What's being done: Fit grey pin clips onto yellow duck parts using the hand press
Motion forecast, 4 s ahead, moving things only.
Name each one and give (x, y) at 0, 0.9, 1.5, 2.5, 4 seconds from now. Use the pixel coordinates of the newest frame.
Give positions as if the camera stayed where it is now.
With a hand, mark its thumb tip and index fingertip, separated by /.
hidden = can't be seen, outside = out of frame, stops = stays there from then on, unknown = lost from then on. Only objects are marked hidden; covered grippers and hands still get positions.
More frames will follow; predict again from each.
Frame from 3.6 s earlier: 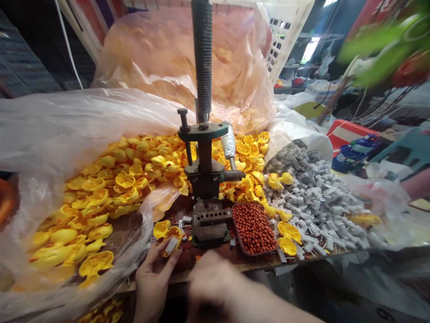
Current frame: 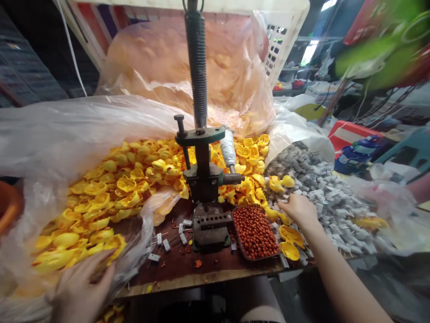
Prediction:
yellow plastic duck shell: hidden (188, 232) (195, 231) (180, 225) (199, 212)
right hand: (281, 202)/(288, 205) (203, 247)/(204, 242) (202, 242)/(206, 238) (246, 220)/(245, 224) (217, 215)/(215, 220)

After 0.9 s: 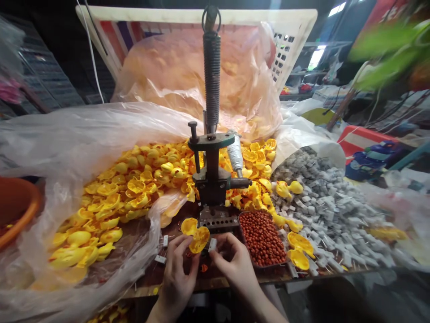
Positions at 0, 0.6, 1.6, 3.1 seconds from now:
yellow plastic duck shell: (196, 234) (202, 233) (187, 227) (206, 215)
left hand: (194, 249)/(192, 238) (200, 251)/(201, 236) (183, 235)/(183, 227) (210, 220)/(211, 213)
right hand: (210, 249)/(211, 244) (209, 244)/(213, 241) (253, 225)/(252, 228) (224, 219)/(222, 223)

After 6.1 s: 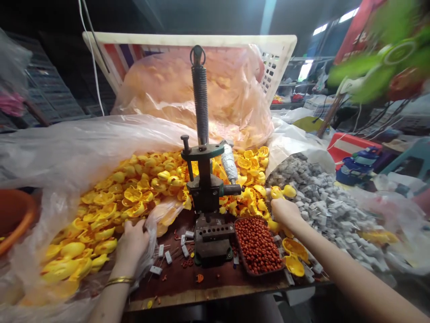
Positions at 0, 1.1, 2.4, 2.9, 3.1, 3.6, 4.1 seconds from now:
yellow plastic duck shell: hidden (134, 239) (203, 257) (186, 244) (189, 243) (189, 243) (196, 240)
left hand: (146, 227)/(146, 222) (141, 249)/(131, 259) (207, 272)/(196, 245) (188, 254)/(185, 248) (186, 250)/(187, 245) (186, 251)/(186, 245) (193, 249)/(195, 244)
right hand: (279, 210)/(275, 212) (279, 213)/(275, 212) (207, 259)/(212, 252) (248, 225)/(247, 232) (249, 226)/(247, 232) (251, 230)/(253, 235) (207, 248)/(207, 247)

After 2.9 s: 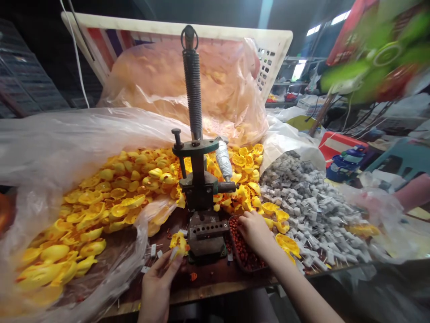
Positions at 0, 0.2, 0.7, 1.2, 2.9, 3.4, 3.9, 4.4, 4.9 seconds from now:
hand press lever with taped handle: (224, 160) (224, 160) (224, 160) (224, 160) (244, 137) (224, 149) (224, 162) stops
yellow plastic duck shell: (179, 244) (182, 242) (182, 242) (189, 239) (204, 222) hidden hidden hidden hidden
yellow plastic duck shell: hidden hidden hidden hidden hidden hidden (131, 207) (134, 205) (172, 229)
grey pin clip: hidden hidden hidden hidden hidden hidden hidden (266, 190) (224, 245)
left hand: (180, 255)/(177, 247) (179, 251)/(180, 245) (179, 252)/(179, 245) (186, 249)/(188, 243) (201, 227)/(200, 234) unknown
right hand: (242, 222)/(241, 229) (243, 224)/(241, 229) (245, 227)/(247, 232) (200, 248)/(200, 246) (230, 118)/(229, 132) (224, 117)/(216, 125) (261, 188)/(264, 193) (267, 190)/(270, 189) (225, 243)/(232, 241)

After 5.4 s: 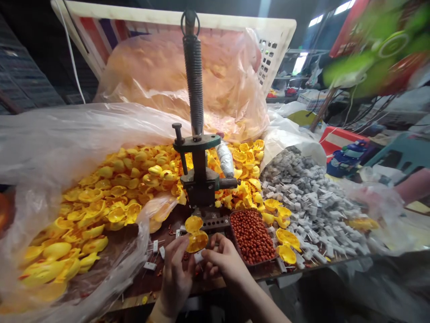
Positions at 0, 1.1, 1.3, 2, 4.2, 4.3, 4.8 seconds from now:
yellow plastic duck shell: (196, 234) (187, 230) (187, 230) (193, 229) hidden hidden hidden
left hand: (191, 251)/(188, 239) (187, 239)/(184, 231) (186, 238)/(184, 232) (192, 236)/(193, 233) unknown
right hand: (200, 251)/(211, 244) (243, 223)/(243, 226) (247, 223)/(245, 226) (203, 239)/(200, 238) (268, 183)/(266, 183) (265, 185)/(265, 184) (288, 163)/(287, 154)

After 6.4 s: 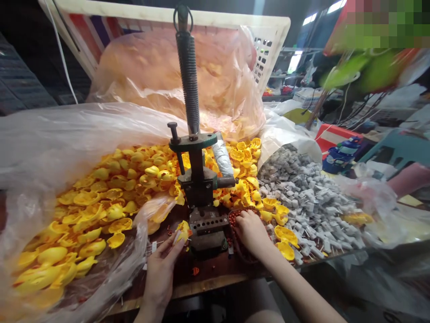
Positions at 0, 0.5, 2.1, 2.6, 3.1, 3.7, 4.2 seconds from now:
yellow plastic duck shell: (183, 232) (192, 229) hidden hidden hidden hidden hidden
yellow plastic duck shell: (118, 231) (118, 231) (118, 231) (118, 231) (108, 233) (194, 244) (193, 260)
left hand: (184, 239)/(179, 230) (190, 235)/(193, 230) unknown
right hand: (240, 222)/(238, 227) (199, 238)/(197, 237) (223, 118)/(215, 130) (263, 189)/(265, 189) (264, 199)/(260, 193) (209, 237)/(199, 231) (201, 263)/(191, 236)

